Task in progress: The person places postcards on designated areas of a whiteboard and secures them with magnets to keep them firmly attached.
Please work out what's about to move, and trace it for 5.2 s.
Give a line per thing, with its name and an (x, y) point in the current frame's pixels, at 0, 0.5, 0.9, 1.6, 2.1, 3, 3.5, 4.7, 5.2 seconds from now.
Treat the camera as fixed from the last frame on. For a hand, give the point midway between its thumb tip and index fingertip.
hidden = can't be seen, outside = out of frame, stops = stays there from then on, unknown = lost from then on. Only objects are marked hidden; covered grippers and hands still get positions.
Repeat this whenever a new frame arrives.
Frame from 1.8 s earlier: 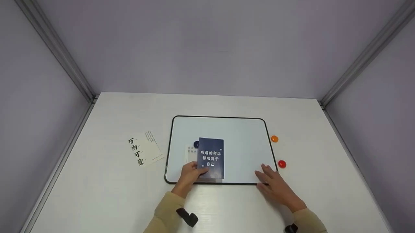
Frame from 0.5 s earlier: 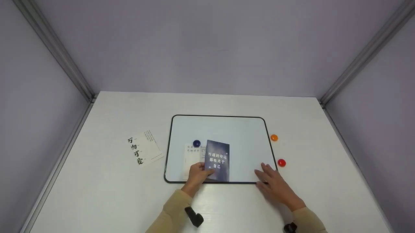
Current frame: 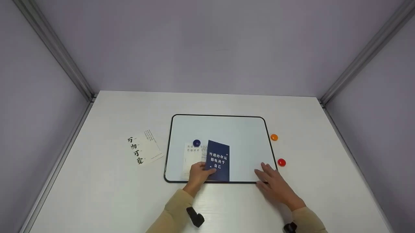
left hand: (214, 166) (210, 164) (211, 165) (212, 167) (212, 168) (211, 168) (212, 167) (220, 173) (221, 176)

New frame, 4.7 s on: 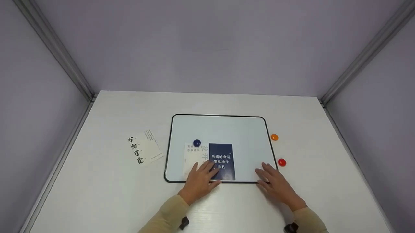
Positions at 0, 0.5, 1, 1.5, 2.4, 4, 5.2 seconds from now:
right hand: (257, 174) (260, 171) (267, 168) (272, 166) (279, 163) stops

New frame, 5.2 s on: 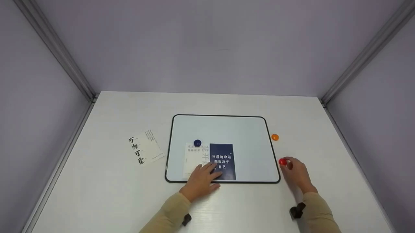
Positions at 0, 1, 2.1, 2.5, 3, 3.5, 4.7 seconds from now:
red round magnet: (283, 162) (281, 160) (273, 155) (270, 154) (265, 153) (260, 152) (251, 149)
right hand: (282, 161) (280, 159) (272, 154) (269, 153) (264, 152) (260, 152) (251, 149)

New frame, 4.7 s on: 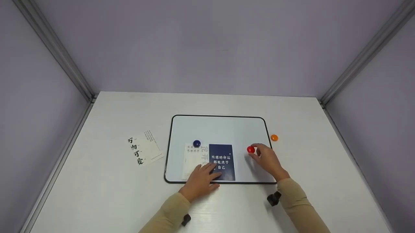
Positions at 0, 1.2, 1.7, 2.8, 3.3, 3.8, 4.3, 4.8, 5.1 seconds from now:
red round magnet: (250, 150) (240, 149) (236, 149) (228, 149) (226, 149) (224, 148) (222, 148) stops
right hand: (250, 150) (240, 149) (236, 150) (229, 149) (226, 148) (224, 148) (223, 147) stops

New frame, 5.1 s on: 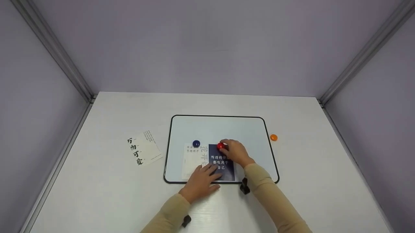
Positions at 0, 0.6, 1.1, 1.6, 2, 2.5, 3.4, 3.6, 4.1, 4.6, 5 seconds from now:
right hand: (221, 145) (220, 143) (220, 143) (220, 144) (220, 143) (219, 143) (223, 146) (225, 148) (230, 152) (235, 156) (241, 159)

